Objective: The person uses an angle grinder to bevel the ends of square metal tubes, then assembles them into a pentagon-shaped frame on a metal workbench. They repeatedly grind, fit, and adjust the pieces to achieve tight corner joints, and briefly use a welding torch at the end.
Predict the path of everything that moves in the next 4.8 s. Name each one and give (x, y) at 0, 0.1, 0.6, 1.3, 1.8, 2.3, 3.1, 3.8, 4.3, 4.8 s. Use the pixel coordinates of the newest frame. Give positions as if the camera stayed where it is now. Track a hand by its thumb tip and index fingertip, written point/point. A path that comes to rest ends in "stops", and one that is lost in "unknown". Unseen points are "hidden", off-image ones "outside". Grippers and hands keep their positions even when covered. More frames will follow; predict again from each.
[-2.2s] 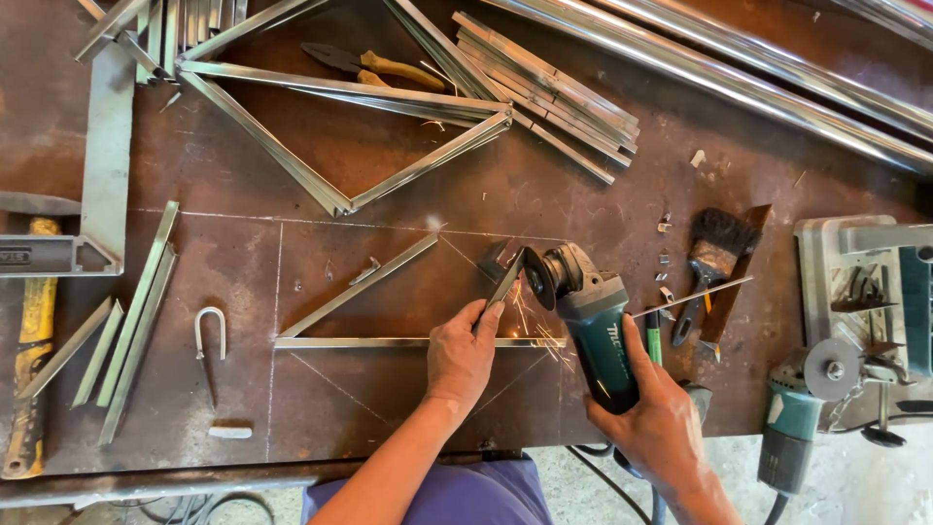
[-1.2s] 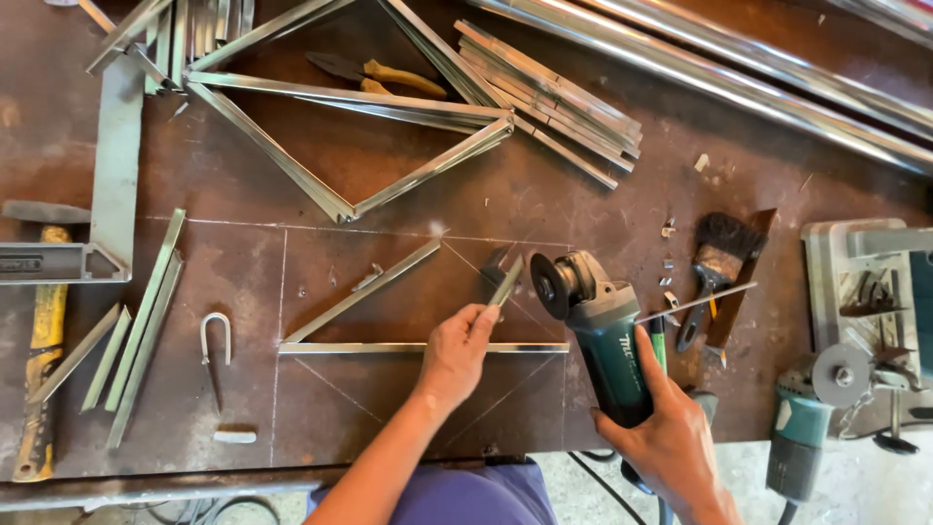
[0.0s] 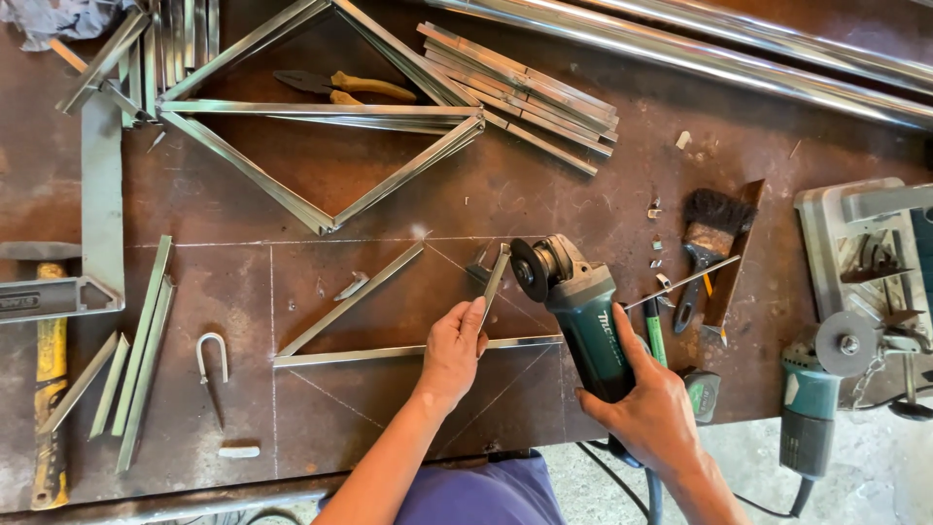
teal Makita angle grinder with dark disc: (586, 315) (587, 316) (601, 333) (603, 322) (594, 315) (597, 322) (586, 325) (584, 325) (588, 327) (767, 441)
short square metal tube: (477, 318) (477, 317) (474, 326) (450, 303) (447, 299) (444, 300) (477, 312) (480, 311) (482, 313) (460, 311)
left hand: (479, 305)/(492, 326) (479, 304)/(488, 328) (473, 293)/(490, 328) (463, 296)/(467, 318) (461, 292)/(454, 306) (462, 297)/(460, 290) (481, 314)/(471, 316) (484, 315)/(471, 304) (485, 315)/(473, 301) (464, 318)/(462, 319)
right hand: (587, 402)/(619, 306) (589, 404)/(620, 307) (597, 422)/(635, 324) (605, 413)/(635, 314) (604, 403)/(620, 306) (608, 414)/(627, 315) (583, 415)/(619, 321) (583, 418)/(619, 322) (583, 419)/(620, 323) (739, 492)/(740, 454)

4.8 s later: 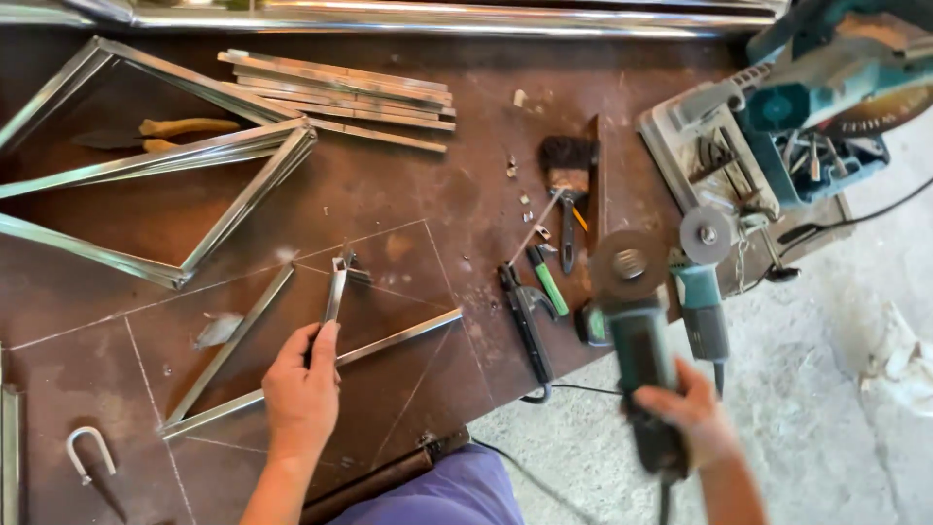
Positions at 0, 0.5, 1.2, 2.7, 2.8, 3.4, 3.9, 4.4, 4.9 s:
teal Makita angle grinder with dark disc: (641, 350) (649, 279) (648, 267) (634, 276) stops
short square metal tube: (327, 328) (347, 379) (357, 374) (355, 286) (355, 285) (356, 287) (351, 288) stops
short square metal tube: (230, 346) (230, 346) (230, 346) (203, 357) (206, 354) (208, 353) (198, 352) (192, 350) (188, 353)
left hand: (329, 333)/(335, 335) (337, 363)/(342, 357) (344, 355)/(347, 352) (312, 321)/(273, 291) (318, 322)/(272, 290) (315, 319)/(273, 292) (304, 318)/(269, 292) (298, 319)/(264, 295) (247, 357)/(225, 345)
right hand: (642, 402)/(640, 367) (655, 291)/(631, 294) (652, 286)/(676, 275) (368, 295)/(361, 283) (369, 293)/(361, 281) (358, 293)/(362, 282) (348, 296)/(356, 291) stops

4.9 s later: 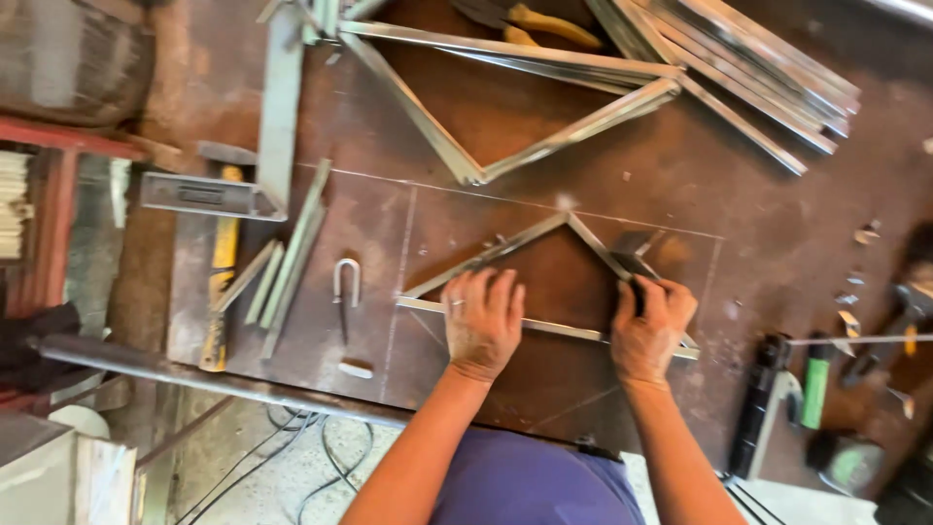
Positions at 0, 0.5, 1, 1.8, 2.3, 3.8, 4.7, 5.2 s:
short square metal tube: (628, 279) (631, 284) (636, 286) (634, 285) (637, 281) (643, 297) stops
short square metal tube: (485, 257) (489, 259) (497, 260) (496, 261) (500, 259) (590, 339) (609, 330) (614, 327)
left hand: (525, 288)/(515, 268) (498, 266)/(475, 260) (502, 269)/(483, 262) (500, 269)/(481, 265) (503, 268)/(484, 264) (573, 350)/(572, 337) (605, 318)/(614, 319) (619, 317)/(615, 315)
right hand: (621, 283)/(634, 279) (622, 285)/(635, 283) (627, 284)/(636, 285) (627, 283)/(636, 286) (628, 280)/(638, 280) (917, 488)/outside outside outside

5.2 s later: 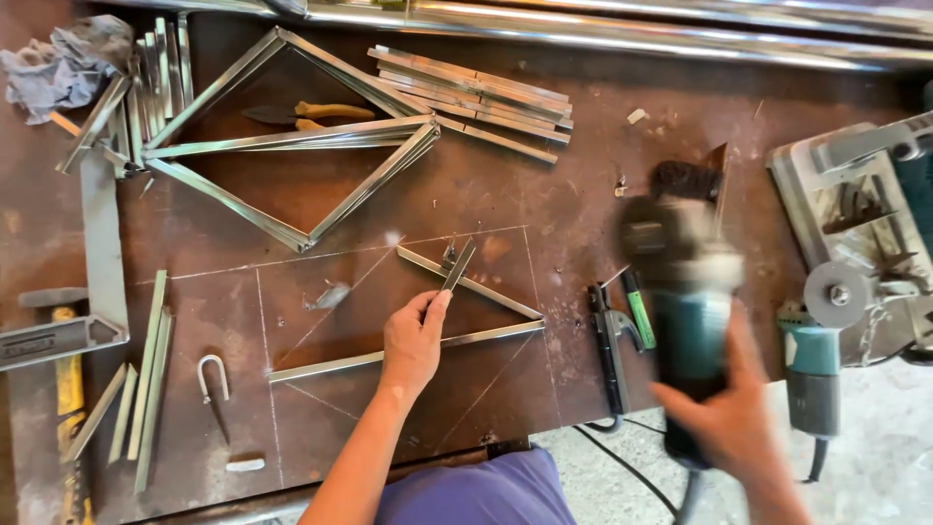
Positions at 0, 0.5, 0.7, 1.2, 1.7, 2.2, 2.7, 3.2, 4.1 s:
teal Makita angle grinder with dark disc: (688, 328) (554, 303) (549, 304) (548, 303) (545, 297) (545, 299) (544, 299) (546, 294) (558, 298)
short square metal tube: (434, 303) (439, 303) (440, 303) (441, 303) (444, 303) (441, 301) (441, 303) (441, 300) (398, 306)
left hand: (443, 299)/(446, 303) (442, 297)/(445, 303) (443, 297)/(445, 301) (446, 296)/(447, 300) (447, 297)/(448, 302) (444, 295)/(448, 303) (444, 296)/(449, 302) (445, 296)/(450, 304) (425, 290)/(413, 279)
right hand: (657, 395)/(720, 299) (568, 387)/(584, 292) (565, 387)/(580, 293) (564, 387)/(579, 291) (565, 377)/(579, 283) (567, 386)/(580, 286) (569, 382)/(581, 285) (570, 376)/(581, 277) (587, 384)/(592, 280)

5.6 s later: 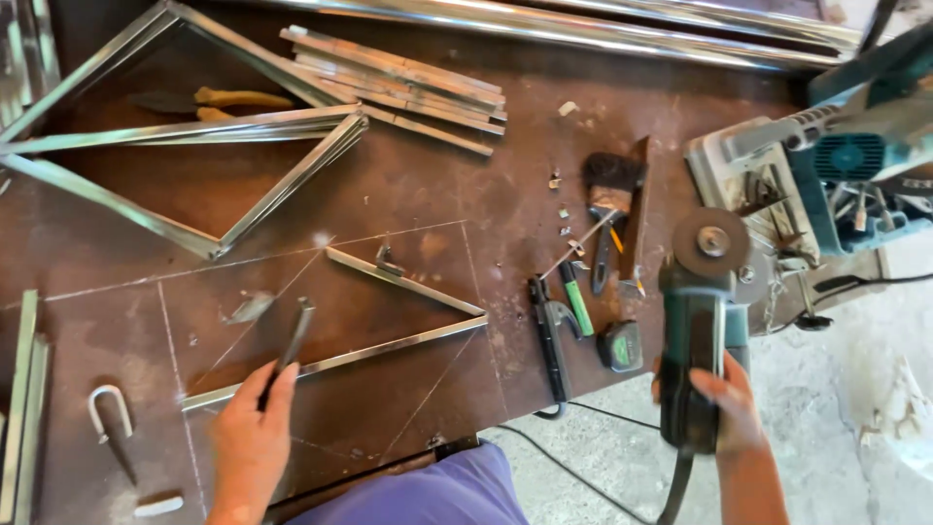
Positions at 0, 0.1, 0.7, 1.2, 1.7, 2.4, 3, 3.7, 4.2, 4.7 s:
teal Makita angle grinder with dark disc: (695, 328) (691, 312) (669, 298) (663, 298) (653, 310) stops
short square metal tube: (404, 283) (404, 283) (404, 283) (404, 283) (394, 288) (404, 288) (411, 284) (405, 288) (396, 298) (386, 305)
short square metal tube: (276, 376) (273, 371) (228, 394) (235, 353) (219, 346) (228, 335) (229, 332) (236, 330) (241, 336) (238, 339)
left hand: (290, 380)/(282, 367) (282, 378)/(266, 368) (263, 371)/(246, 353) (255, 357)/(260, 309) (250, 325)/(247, 308) (264, 319)/(204, 304) (258, 324)/(199, 317) (265, 321)/(228, 342) (266, 325)/(222, 345) (269, 328)/(220, 353)
right hand: (698, 381)/(675, 347) (697, 348)/(677, 335) (664, 319)/(673, 317) (665, 313)/(683, 305) (383, 313)/(392, 287) (381, 298)/(393, 285) (384, 296)/(397, 281) (380, 293)/(394, 291) (380, 304)/(394, 297) (373, 294)/(392, 296)

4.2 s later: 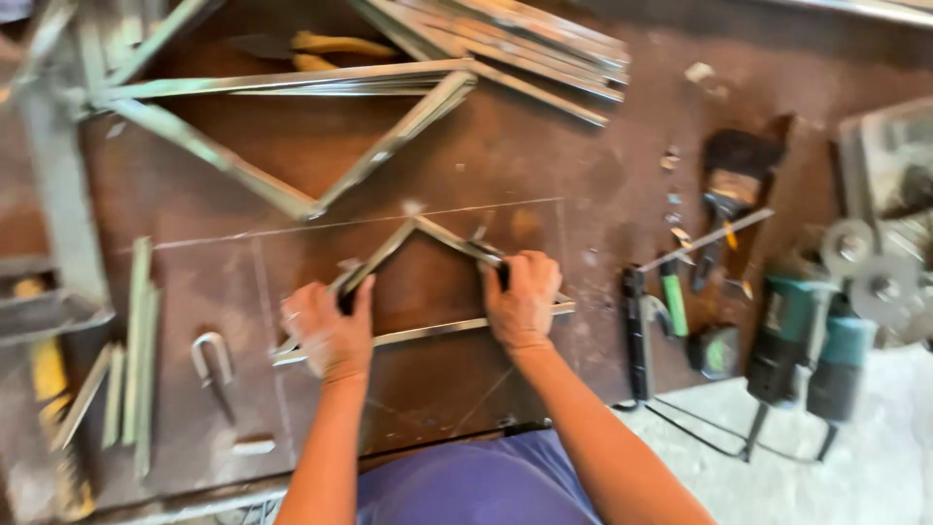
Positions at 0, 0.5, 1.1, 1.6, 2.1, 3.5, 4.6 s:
short square metal tube: (491, 258) (482, 264) (483, 264) (494, 260) (496, 261) (499, 274) (505, 244)
left hand: (374, 276)/(334, 291) (378, 281)/(332, 299) (378, 282)/(340, 303) (377, 277)/(334, 293) (376, 276)/(342, 288) (369, 282)/(345, 277) (358, 272)/(327, 263)
right hand: (483, 270)/(500, 266) (481, 261)/(498, 265) (484, 263)/(500, 267) (482, 265)/(500, 265) (481, 258)/(504, 271) (495, 268)/(489, 250) (474, 255)/(489, 251)

